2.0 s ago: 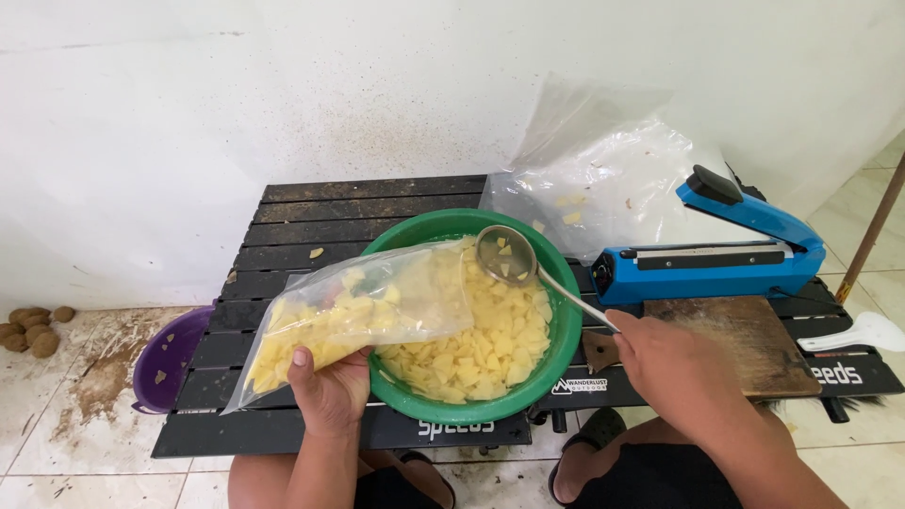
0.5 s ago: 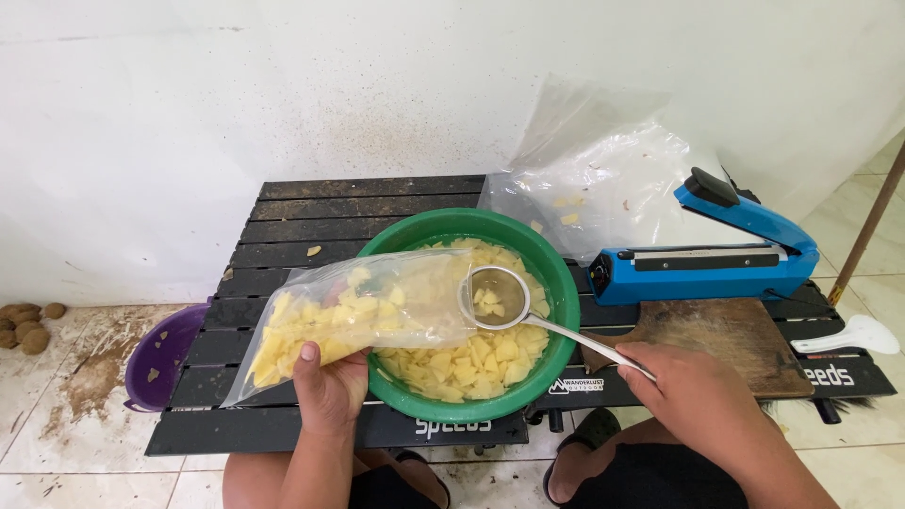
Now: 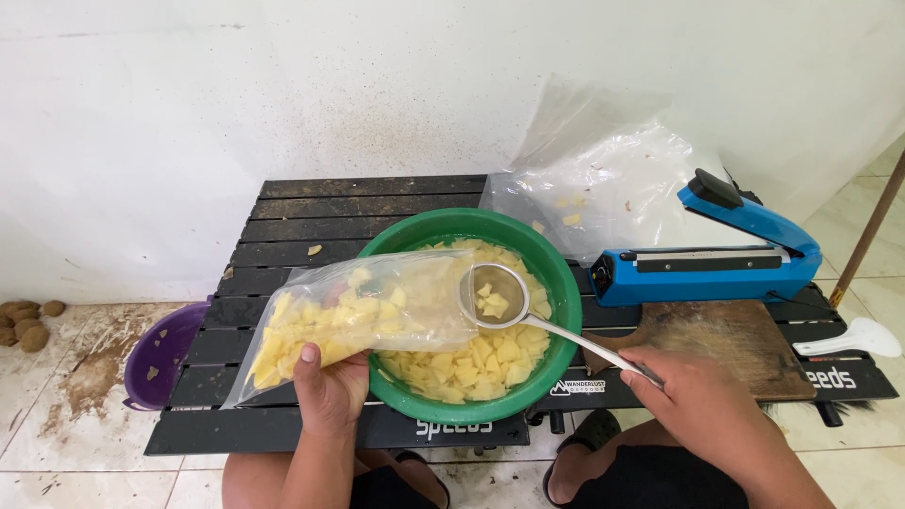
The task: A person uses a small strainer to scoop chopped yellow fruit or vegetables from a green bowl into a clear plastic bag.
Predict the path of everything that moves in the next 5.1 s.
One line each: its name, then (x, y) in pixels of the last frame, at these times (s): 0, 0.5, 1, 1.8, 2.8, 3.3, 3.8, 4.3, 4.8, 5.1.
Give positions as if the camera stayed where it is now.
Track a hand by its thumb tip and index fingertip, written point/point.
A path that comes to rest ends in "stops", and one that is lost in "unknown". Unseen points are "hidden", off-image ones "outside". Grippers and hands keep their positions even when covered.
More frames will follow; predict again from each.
small metal strainer: (493, 296) (492, 284) (494, 283) (499, 282) (502, 277) (503, 268) (495, 290) stops
right hand: (627, 373)/(619, 357) (612, 394)/(607, 361) (614, 391)/(608, 359) (615, 390)/(609, 359) (615, 390)/(609, 357) (616, 390)/(616, 354) (616, 386)/(606, 356) (611, 386)/(603, 356) stops

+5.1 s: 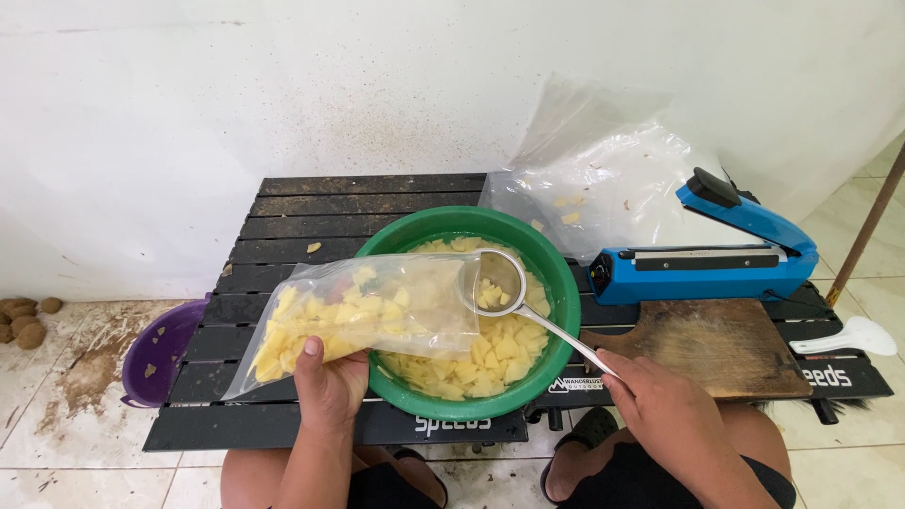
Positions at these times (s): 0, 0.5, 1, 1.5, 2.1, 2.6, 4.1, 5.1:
small metal strainer: (491, 283) (498, 267) (497, 275) (498, 264) (506, 252) (513, 256) (513, 230) (503, 271)
right hand: (607, 383)/(599, 353) (612, 380)/(608, 352) (612, 383)/(608, 354) (618, 379)/(616, 350) (630, 370)/(621, 340) (633, 368)/(626, 338) (628, 369)/(624, 332) (610, 375)/(603, 351)

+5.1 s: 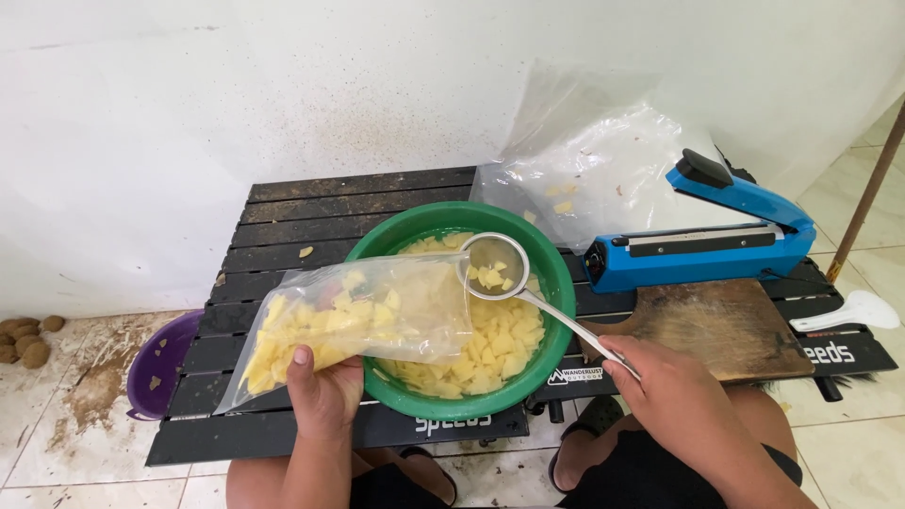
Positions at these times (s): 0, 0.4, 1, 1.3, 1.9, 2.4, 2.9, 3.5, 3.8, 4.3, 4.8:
clear plastic bag of yellow pieces: (349, 318) (349, 317) (349, 317) (349, 316) (350, 317) (350, 317) (349, 317) (349, 316) (350, 316) (345, 314) (323, 320)
small metal strainer: (493, 266) (497, 250) (497, 276) (480, 305) (473, 314) (470, 313) (488, 284) (495, 262) (481, 252) (491, 251) (507, 274)
left hand: (304, 348)/(302, 298) (304, 348)/(300, 298) (303, 348)/(302, 299) (304, 348)/(300, 300) (306, 347)/(307, 298) (304, 349)/(305, 298) (303, 350)/(303, 300) (304, 348)/(304, 298) (305, 348)/(306, 298) (300, 350)/(294, 298) (296, 354)/(275, 310)
right hand: (607, 366)/(599, 341) (615, 354)/(610, 327) (617, 366)/(604, 336) (615, 381)/(595, 358) (607, 387)/(586, 364) (610, 373)/(595, 349) (624, 367)/(615, 339) (629, 359)/(616, 328) (610, 348)/(602, 320) (617, 347)/(612, 320) (636, 365)/(627, 339)

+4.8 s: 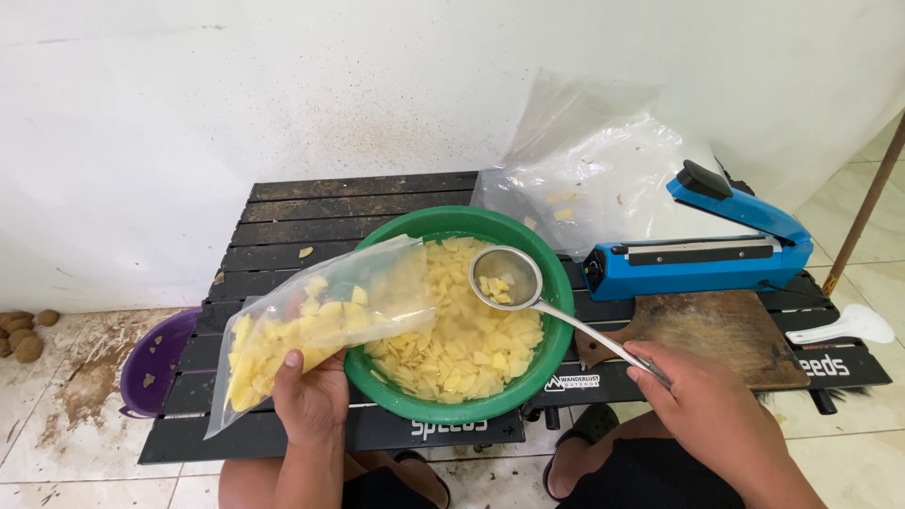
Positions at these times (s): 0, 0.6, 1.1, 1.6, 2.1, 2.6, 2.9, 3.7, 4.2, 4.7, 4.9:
clear plastic bag of yellow pieces: (322, 320) (304, 288) (303, 326) (291, 326) (312, 304) (311, 309) (314, 308) (322, 302) (325, 307) (320, 308) (315, 305)
small metal strainer: (506, 279) (465, 231) (448, 222) (464, 254) (494, 283) (491, 246) (475, 260) (335, 291) (327, 286) (328, 283) (374, 269)
green plastic bowl: (458, 314) (458, 314) (451, 326) stops
left hand: (295, 353)/(274, 308) (268, 321)/(257, 289) (264, 362)/(259, 319) (263, 376)/(230, 324) (297, 334)/(271, 304) (282, 342)/(270, 303) (288, 338)/(276, 304) (310, 338)/(303, 306) (309, 336)/(304, 309) (301, 337)/(302, 308) (294, 336)/(293, 309)
right hand: (633, 372)/(625, 346) (586, 319)/(571, 298) (554, 295)/(546, 284) (593, 335)/(582, 319) (629, 376)/(621, 353) (620, 365)/(612, 337) (597, 366)/(591, 338) (521, 340)/(509, 316) (520, 339)/(492, 316) (517, 334)/(500, 319) (555, 341)/(535, 314)

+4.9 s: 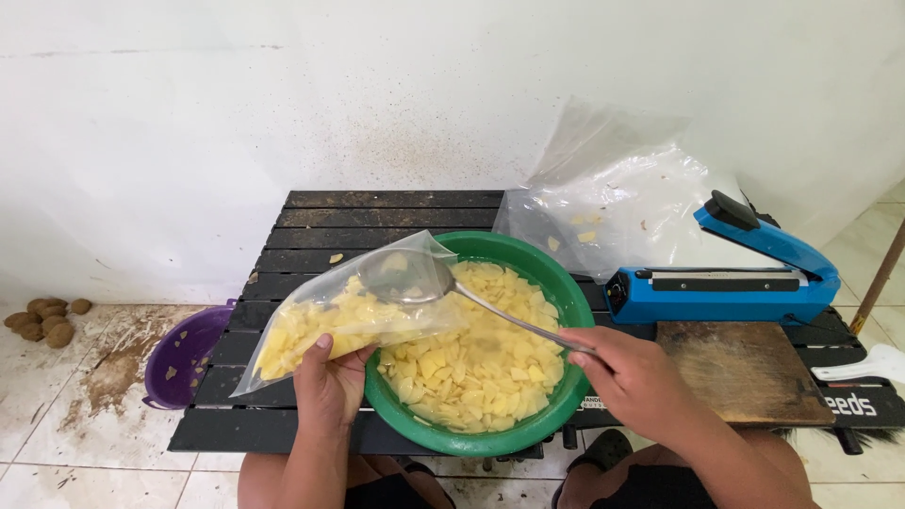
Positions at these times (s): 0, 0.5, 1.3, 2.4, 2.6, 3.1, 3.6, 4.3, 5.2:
small metal strainer: (407, 277) (525, 268) (455, 351) (496, 302) (504, 365) (455, 351) (495, 297) (484, 320) (475, 339)
right hand: (579, 358)/(560, 330) (670, 368)/(657, 340) (587, 388)/(567, 386) (668, 400)/(637, 362) (717, 433)/(672, 398) (618, 399)/(585, 371) (635, 374)/(613, 339) (627, 374)/(619, 373) (615, 386)/(606, 394)

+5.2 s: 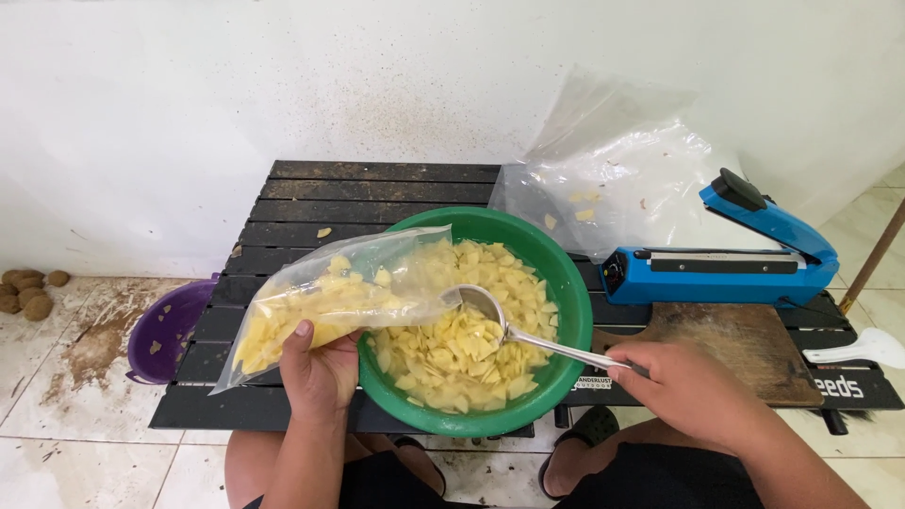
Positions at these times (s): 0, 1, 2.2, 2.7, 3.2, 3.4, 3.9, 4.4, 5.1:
small metal strainer: (470, 318) (491, 277) (488, 271) (494, 269) (490, 279) (489, 259) (484, 288) (490, 280) (509, 262)
right hand: (613, 367)/(602, 375) (615, 347)/(618, 358) (617, 338)/(616, 312) (620, 339)/(622, 334) (608, 346)/(618, 349) (608, 340)/(607, 328) (605, 349)/(600, 349) (614, 359)/(609, 345) (631, 365)/(616, 337)

